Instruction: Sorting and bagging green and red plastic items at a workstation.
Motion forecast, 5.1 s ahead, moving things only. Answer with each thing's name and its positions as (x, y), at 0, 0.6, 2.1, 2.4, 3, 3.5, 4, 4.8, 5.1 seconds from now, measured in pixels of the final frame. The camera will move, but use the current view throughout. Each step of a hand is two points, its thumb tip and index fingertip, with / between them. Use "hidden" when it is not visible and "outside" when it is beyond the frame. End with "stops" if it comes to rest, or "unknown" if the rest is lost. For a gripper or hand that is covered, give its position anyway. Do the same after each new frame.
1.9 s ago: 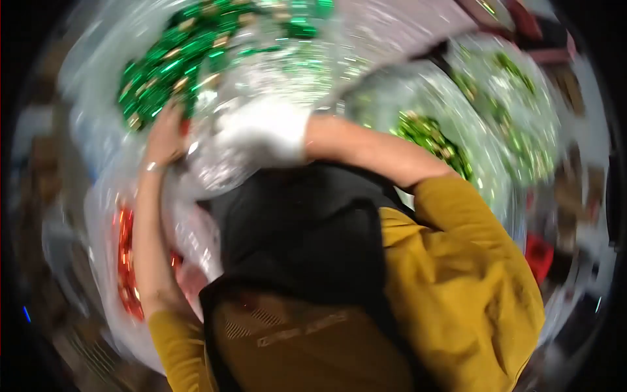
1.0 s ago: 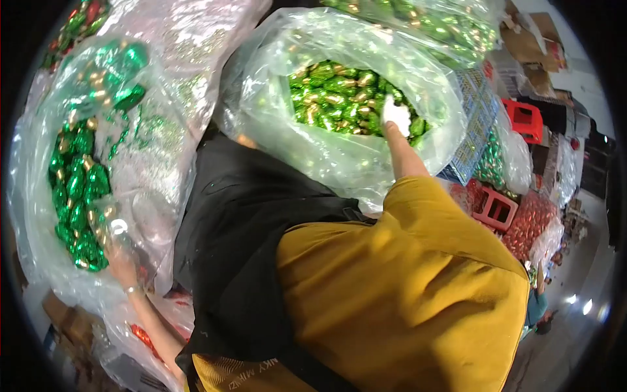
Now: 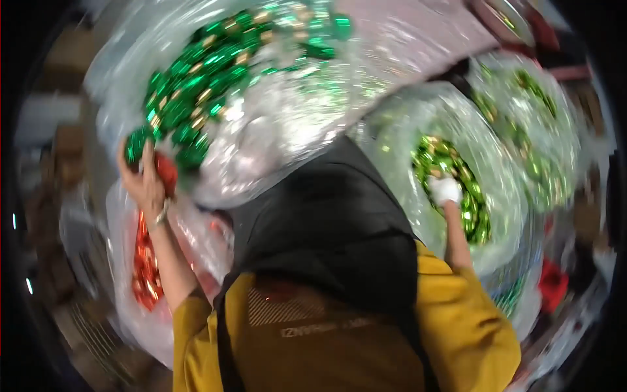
clear plastic tub: (245, 149) (245, 149) (270, 128) (256, 132) (240, 152) (236, 157) (244, 148) (238, 130) (246, 136)
red glitter bulb ornament: (165, 173) (228, 135) (271, 177) (235, 126) stops
dark green glitter bulb ornament: (138, 147) (206, 97) (265, 137) (243, 154) stops
lime green glitter bulb ornament: hidden (239, 89) hidden (229, 147) (248, 142) (257, 129) stops
left hand: (147, 145)/(129, 136) (215, 114)/(177, 91) (256, 163)/(246, 127) (220, 165)/(202, 138) (209, 172)/(209, 161) (209, 161)/(201, 148) (215, 151)/(213, 141) (215, 156)/(212, 142) (210, 147)/(206, 135)
right hand: (431, 177)/(441, 179) (232, 99)/(237, 64) (254, 98)/(257, 97) (255, 87)/(255, 85) (244, 140)/(245, 135) (248, 152)/(243, 143) (240, 149)/(234, 138) (327, 116)/(328, 112) (231, 125)/(226, 129)

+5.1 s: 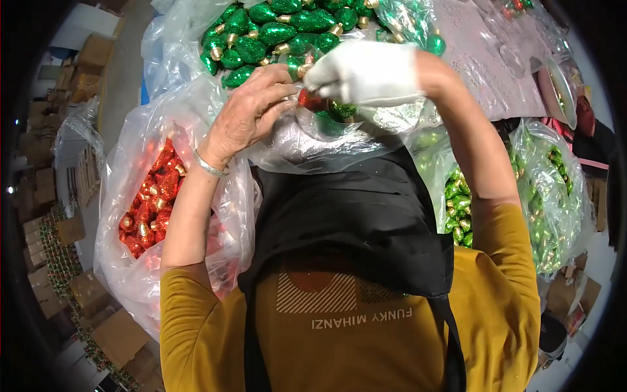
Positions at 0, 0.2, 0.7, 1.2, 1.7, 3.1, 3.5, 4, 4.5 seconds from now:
clear plastic tub: (325, 108) (325, 106) (320, 99) (320, 99) (320, 99) (334, 105) (342, 123) (347, 126) (344, 129)
red glitter bulb ornament: hidden hidden hidden hidden hidden (136, 136) (336, 100) (340, 139) (338, 143)
lime green glitter bulb ornament: hidden hidden hidden hidden hidden (370, 111) (386, 119) (383, 105) (379, 101)
left hand: (291, 104)/(293, 89) (284, 112)/(288, 95) (241, 95)/(264, 68) (158, 180)/(158, 165) (155, 211)/(140, 199) (145, 145)/(131, 119) (326, 117)/(331, 79) (326, 148)/(339, 124) (332, 136)/(334, 123)
right hand: (333, 91)/(321, 93) (325, 88)/(325, 91) (436, 113)/(430, 101) (460, 187)/(462, 196) (478, 176)/(474, 169) (366, 119)/(352, 100) (377, 127)/(362, 109) (374, 116)/(364, 101) (368, 111)/(362, 93)

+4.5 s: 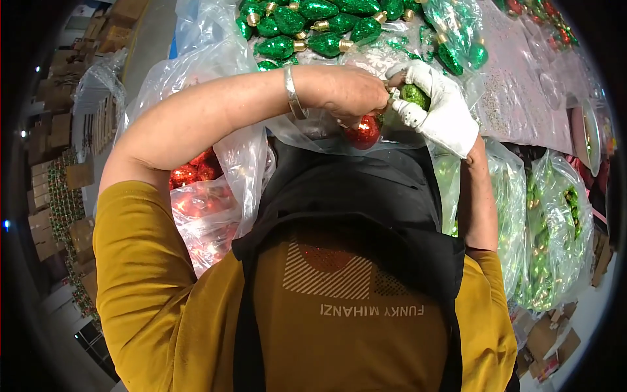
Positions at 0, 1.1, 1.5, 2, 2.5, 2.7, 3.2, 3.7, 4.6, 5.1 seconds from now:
clear plastic tub: (372, 118) (367, 140) (363, 136) (352, 134) (337, 126) (341, 127) (358, 128) (361, 137) (340, 119) (357, 118)
red glitter bulb ornament: (363, 130) (358, 133) (352, 123) stops
lime green glitter bulb ornament: (413, 97) (395, 84) (335, 80) (334, 110) hidden hidden hidden (341, 94) (330, 85) (325, 85)
left hand: (359, 122)/(363, 110) (338, 123)/(334, 119) (329, 147)/(324, 142) (312, 135)/(317, 130) (299, 119)/(303, 113) (297, 119)/(307, 111) (315, 126)/(327, 116) (315, 131)/(331, 122) (324, 134)/(315, 130) (346, 158)/(347, 120)
right hand: (401, 104)/(398, 85) (418, 37)/(389, 46) (334, 80)/(336, 66) (340, 105)/(330, 97) (314, 128)/(306, 120) (338, 124)/(325, 113) (373, 97)/(372, 90) (351, 104)/(356, 96) (340, 116)/(344, 112) (340, 54)/(347, 41)

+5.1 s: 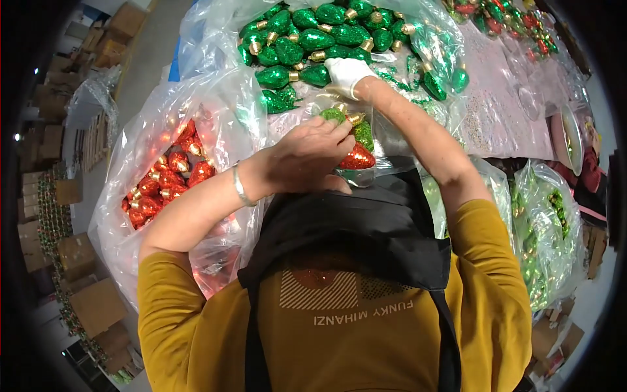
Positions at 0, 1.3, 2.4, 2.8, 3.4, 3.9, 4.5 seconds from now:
clear plastic tub: (351, 145) (335, 131) (339, 116) (340, 120) stops
left hand: (342, 182)/(342, 147) (337, 168)/(334, 144) (333, 123)/(338, 88) (330, 128)/(340, 89) (332, 84)/(328, 74) (173, 165)/(167, 163) (164, 193)/(155, 167)
right hand: (332, 84)/(337, 72) (332, 101)/(337, 95) (462, 144)/(462, 137) (450, 239)/(454, 245) (449, 234)/(450, 228) (421, 96)/(421, 86) (388, 86)/(395, 69)

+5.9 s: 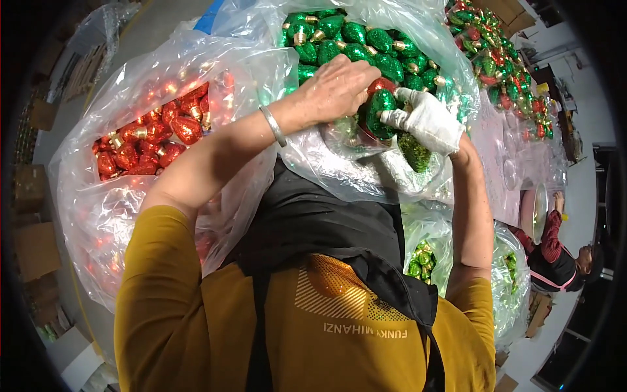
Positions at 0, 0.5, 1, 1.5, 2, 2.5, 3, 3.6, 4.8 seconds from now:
clear plastic tub: (364, 120) (356, 126) (358, 128) (364, 136) (371, 109) (371, 119) (369, 113) (401, 138) hidden
lime green glitter bulb ornament: (414, 150) (406, 148) (402, 121) (392, 138) (392, 108) (390, 115) (384, 99) (434, 133) hidden
dark green glitter bulb ornament: (380, 113) (368, 131) (381, 128) (381, 128) (381, 128) (381, 128) (381, 128) (442, 146) hidden
red glitter bulb ornament: (380, 88) (366, 99) (365, 107) (367, 114) (367, 96) (362, 107) (383, 106) (411, 106) hidden
clear plastic tub: hidden hidden hidden hidden hidden (536, 207) (536, 207) (536, 207) (517, 188)
left hand: (366, 93)/(377, 80) (356, 102)/(356, 94) (365, 120)/(360, 96) (359, 139)/(356, 111) (359, 118)/(367, 82) (359, 131)/(370, 94) (361, 123)/(379, 88) (371, 110)/(389, 77) (177, 133)/(166, 124)
right hand: (382, 110)/(389, 104) (362, 130)/(373, 124) (395, 67)/(394, 83) (365, 73)/(386, 60) (379, 46)/(394, 42) (392, 130)/(402, 106) (387, 111)/(398, 102) (413, 168)/(423, 163) (516, 182)/(519, 183)

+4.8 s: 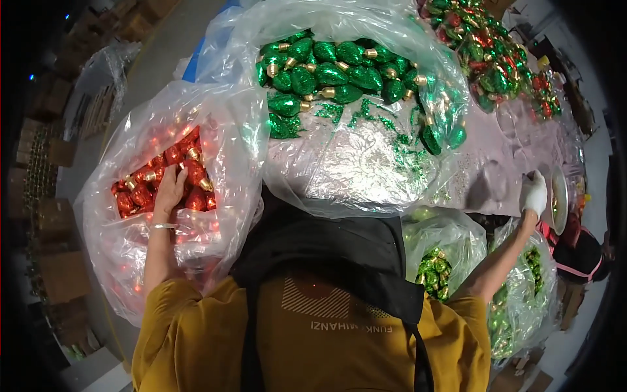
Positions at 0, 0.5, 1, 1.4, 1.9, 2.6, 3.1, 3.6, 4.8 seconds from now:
clear plastic tub: (529, 181) (362, 151) (370, 146) (359, 149) (359, 149) (359, 149) (359, 149) (346, 154) (336, 170)
red glitter bulb ornament: hidden (168, 150) (201, 128) (235, 108) (291, 84) (348, 111) (334, 150) (343, 169) (343, 169)
dark green glitter bulb ornament: hidden hidden hidden (287, 78) (301, 44) (375, 85) (367, 108) (332, 161) (332, 161)
lime green glitter bulb ornament: hidden hidden hidden hidden hidden (405, 113) (391, 126) (351, 138) (337, 155)
left hand: (185, 170)/(176, 162) (186, 145)/(178, 140) (310, 95)/(322, 79) (285, 89)/(292, 70) (301, 54)/(291, 30) (375, 106)/(361, 65) (364, 109)/(360, 92) (330, 133)/(327, 123) (323, 136)/(323, 134)
right hand: (526, 175)/(530, 175) (381, 167)/(387, 162) (392, 197)/(395, 187) (434, 270)/(437, 273) (441, 244)/(440, 252) (409, 114)/(426, 97) (397, 128)/(412, 112) (353, 123)/(355, 115) (341, 160)/(338, 154)

